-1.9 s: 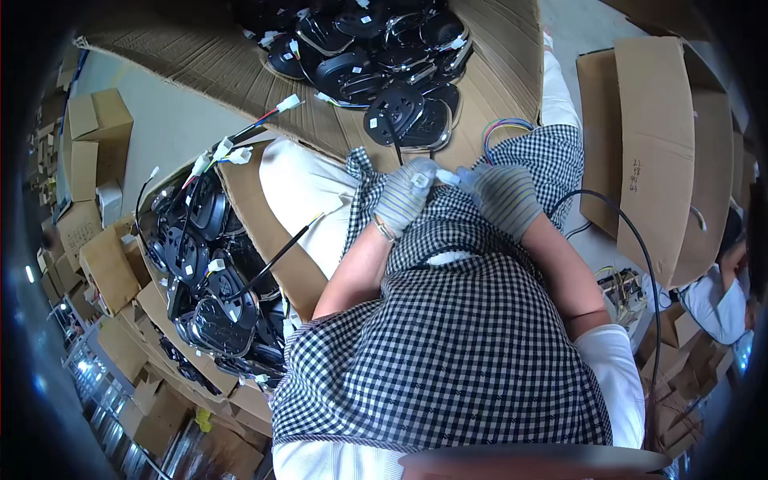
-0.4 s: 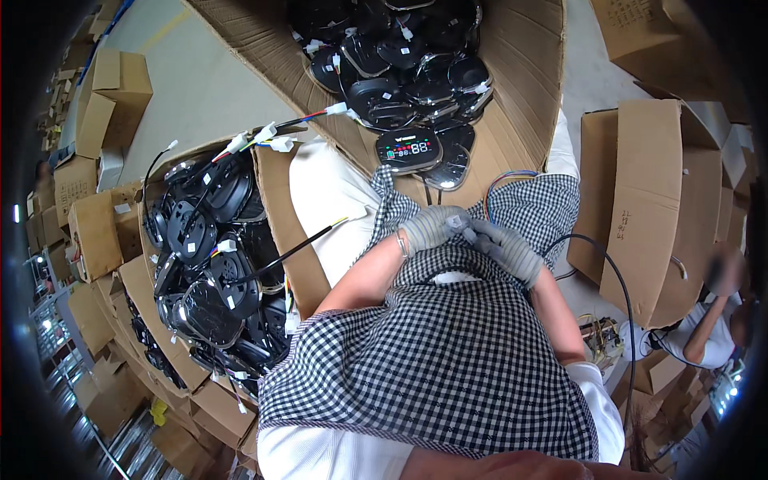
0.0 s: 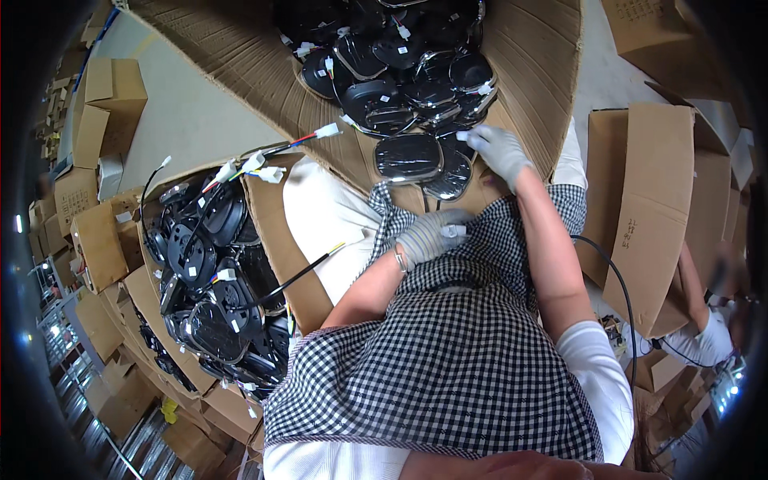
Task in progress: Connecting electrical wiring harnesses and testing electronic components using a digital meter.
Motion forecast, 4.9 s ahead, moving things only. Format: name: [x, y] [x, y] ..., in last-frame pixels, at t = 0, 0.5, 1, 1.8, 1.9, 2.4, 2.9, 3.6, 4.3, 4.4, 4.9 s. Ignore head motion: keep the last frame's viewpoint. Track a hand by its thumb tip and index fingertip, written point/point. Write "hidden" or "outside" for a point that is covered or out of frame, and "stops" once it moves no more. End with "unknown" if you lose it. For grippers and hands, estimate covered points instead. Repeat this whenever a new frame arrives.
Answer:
test cable with coloured wires and white plug: [470, 139] [526, 154] [512, 194] [502, 186] [501, 185] [533, 152] [526, 159] [516, 197] [510, 199] [510, 200] [503, 204]
black oval display unit with cable: [450, 175] [444, 167] [429, 163] [433, 173] [432, 173] [432, 172] [430, 163] [430, 159] [425, 155] [425, 156] [425, 168]
black oval display unit with cable: [408, 157] [405, 148] [403, 146] [408, 146] [408, 146] [407, 146] [404, 140] [403, 147] stops
black oval display unit with cable: [466, 113] [480, 107] [472, 162] [471, 163] [470, 163] [469, 157] [467, 145] [476, 168] [473, 165] [472, 164] [473, 179]
black oval display unit with cable: hidden hidden [433, 94] [433, 94] [433, 94] [433, 94] [429, 80] [459, 129] [456, 127] [455, 127] [455, 140]
left hand: [463, 236]/[471, 219] [447, 201]/[454, 199] [436, 197]/[443, 183] [456, 221]/[449, 224] [455, 221]/[450, 225] [456, 228]/[460, 217] [444, 208]/[449, 198] [462, 221]/[469, 215] [464, 229]/[463, 210] [465, 229]/[463, 212] [460, 243]/[461, 235]
right hand: [470, 138]/[471, 141] [471, 135]/[474, 133] [465, 223]/[464, 216] [473, 225]/[474, 228] [475, 226]/[476, 229] [474, 94]/[480, 101] [485, 121]/[474, 120] [504, 225]/[504, 226] [489, 219]/[480, 233] [490, 217]/[479, 230] [478, 249]/[470, 244]

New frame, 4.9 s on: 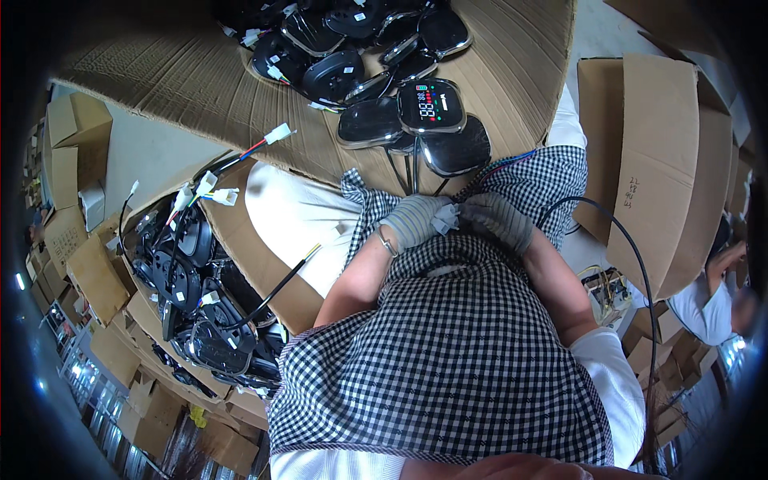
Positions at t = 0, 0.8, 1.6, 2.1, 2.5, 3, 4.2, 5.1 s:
test cable with coloured wires and white plug: [492, 170] [505, 142] [501, 132] [501, 146] [498, 139] [508, 97] [503, 150] [493, 141]
black oval display unit with cable: [456, 148] [435, 95] [460, 125] [470, 117] [471, 117] [472, 96] [463, 109] [463, 110]
black oval display unit with cable: [431, 106] [400, 64] [416, 102] [428, 91] [429, 89] hidden [415, 90] [416, 93]
black oval display unit with cable: [372, 88] [396, 48] [420, 146] [430, 149] stops
black oval display unit with cable: hidden hidden [400, 53] [400, 53] [400, 53] [400, 53] [407, 66] [408, 70]
left hand: [449, 218]/[450, 207] [457, 216]/[458, 204] [412, 168]/[416, 152] [431, 194]/[438, 184] [437, 201]/[436, 195] [444, 191]/[448, 173] [426, 183]/[437, 176] [437, 199]/[440, 184]
right hand: [469, 223]/[460, 217] [338, 115]/[338, 115] [436, 198]/[438, 199] [471, 195]/[466, 186] [462, 202]/[460, 203] [401, 104]/[402, 84] [460, 198]/[468, 196] [453, 205]/[456, 204]

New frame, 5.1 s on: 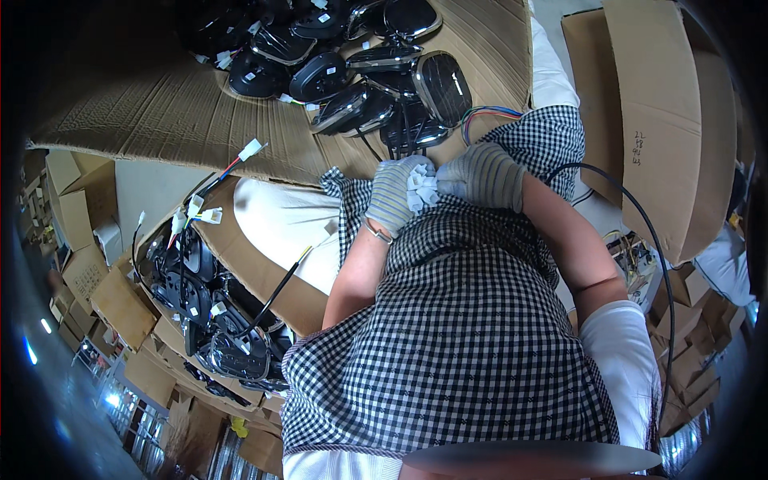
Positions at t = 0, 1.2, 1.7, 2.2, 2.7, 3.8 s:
test cable with coloured wires and white plug: [478, 114] [477, 90] [477, 103] [478, 108] [478, 113] [498, 139]
black oval display unit with cable: [342, 108] [344, 112] [347, 120] [347, 120] [348, 126] hidden
black oval display unit with cable: [443, 88] [446, 95] [452, 117] [453, 118] [454, 122] hidden
black oval display unit with cable: [414, 130] [414, 135] [415, 146] [417, 145] [416, 151] hidden
black oval display unit with cable: [385, 58] [390, 66] [396, 78] [399, 82] [401, 89] hidden
left hand: [431, 183]/[432, 167] [428, 182]/[425, 172] [427, 199]/[434, 186] [424, 188]/[431, 178] [428, 191]/[431, 183] [175, 477]/[158, 475]
right hand: [446, 187]/[450, 185] [456, 168]/[452, 166] [446, 192]/[454, 186] [442, 190]/[447, 186] [437, 192]/[441, 187] [519, 148]/[505, 131]

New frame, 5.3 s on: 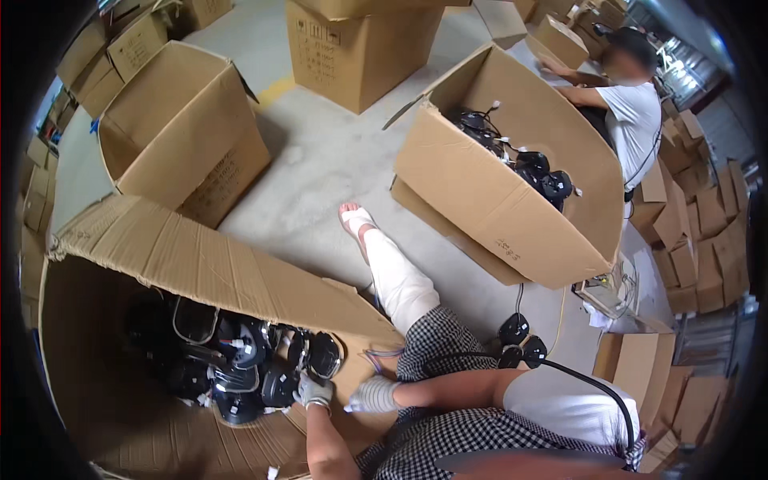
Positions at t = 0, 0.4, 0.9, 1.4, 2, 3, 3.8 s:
test cable with coloured wires and white plug: [377, 358] [369, 347] [383, 360] [402, 382] [392, 368] [409, 373] [411, 388]
bunch of black display units with cables: [314, 355] [302, 334] [347, 376] [354, 399] [357, 389] [359, 388] [367, 378]
left hand: [330, 379]/[301, 369] [346, 391]/[333, 389] [400, 427]/[398, 407] [421, 428]/[410, 417] [427, 422]/[427, 417] [422, 413]/[412, 407] [441, 403]/[438, 398]
right hand: [351, 409]/[364, 403] [350, 400]/[357, 393] [393, 397]/[391, 396] [427, 414]/[426, 412] [430, 416]/[435, 409] [428, 412]/[431, 415] [430, 419]/[430, 421]

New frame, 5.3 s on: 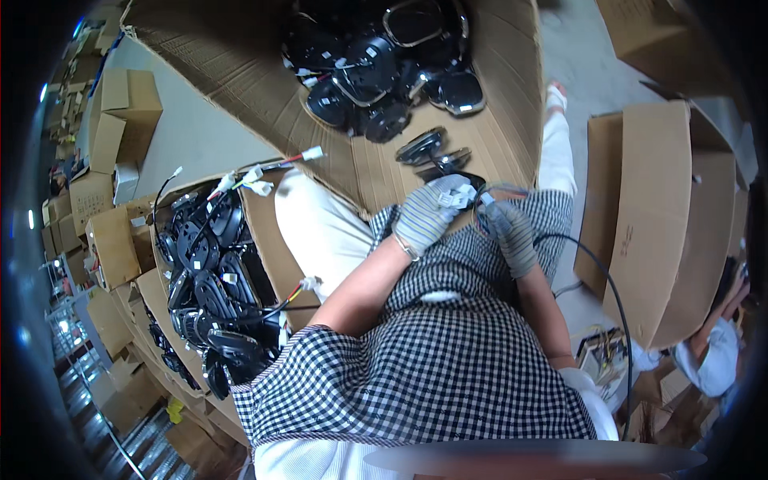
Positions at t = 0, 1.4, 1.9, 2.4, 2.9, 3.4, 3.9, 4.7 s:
test cable with coloured wires and white plug: [494, 190] [482, 215] [487, 227] [474, 217] [486, 220] hidden hidden hidden
large open cardboard box of display units: [384, 78] [384, 78] [384, 78] [384, 78] [384, 78] [358, 46] [379, 53] [472, 56]
bunch of black display units with cables: [434, 156] [434, 191] [383, 194] [157, 255] hidden hidden hidden hidden
left hand: [469, 198]/[466, 183] [465, 265]/[460, 267] [437, 204]/[438, 207] [90, 309]/[86, 302] [251, 310]/[213, 261] [240, 75]/[235, 91] [285, 137]/[267, 140] [324, 69]/[309, 79]
right hand: [491, 208]/[485, 209] [474, 263]/[476, 268] [504, 230]/[495, 240] [489, 222]/[482, 225] [516, 202]/[505, 200] [491, 32]/[525, 23] [542, 125]/[556, 127] [584, 157]/[584, 162]

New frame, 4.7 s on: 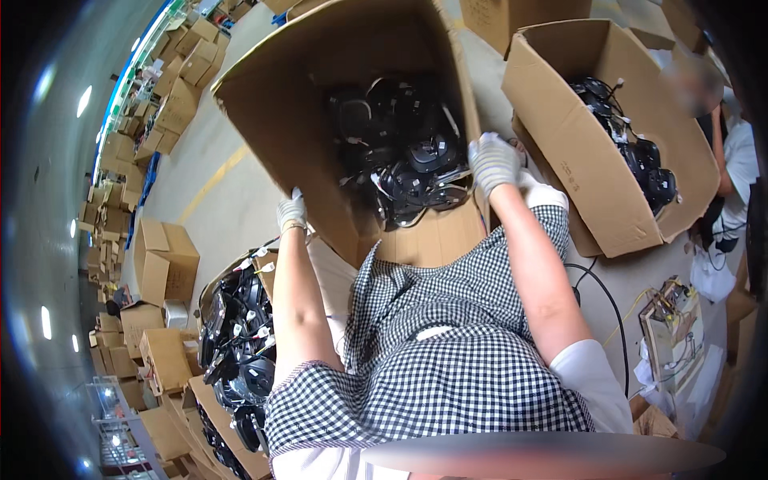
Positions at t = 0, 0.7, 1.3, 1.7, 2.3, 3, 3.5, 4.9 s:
test cable with coloured wires and white plug: hidden [492, 182] [465, 187] [449, 284] [457, 272] [464, 258] [438, 257] [454, 263]
large open cardboard box of display units: [372, 132] [386, 156] [400, 176] stops
black oval display unit with cable: hidden [436, 205] [436, 205] [435, 207] [411, 228] [408, 225] [415, 223] [396, 227]
black oval display unit with cable: hidden hidden hidden hidden [402, 185] [402, 185] [402, 185] [435, 219]
left hand: [296, 184]/[292, 196] [289, 166]/[282, 171] [387, 221]/[373, 226] [387, 224]/[376, 220] [427, 258]/[436, 256] [424, 277]/[423, 268] [421, 261]/[421, 259] [420, 258]/[428, 252]
right hand: [479, 142]/[488, 147] [485, 117]/[502, 114] [473, 147]/[467, 123] [444, 259]/[442, 260] [445, 256]/[444, 263] [431, 270]/[428, 279] [425, 239]/[427, 251] [427, 250]/[433, 253]

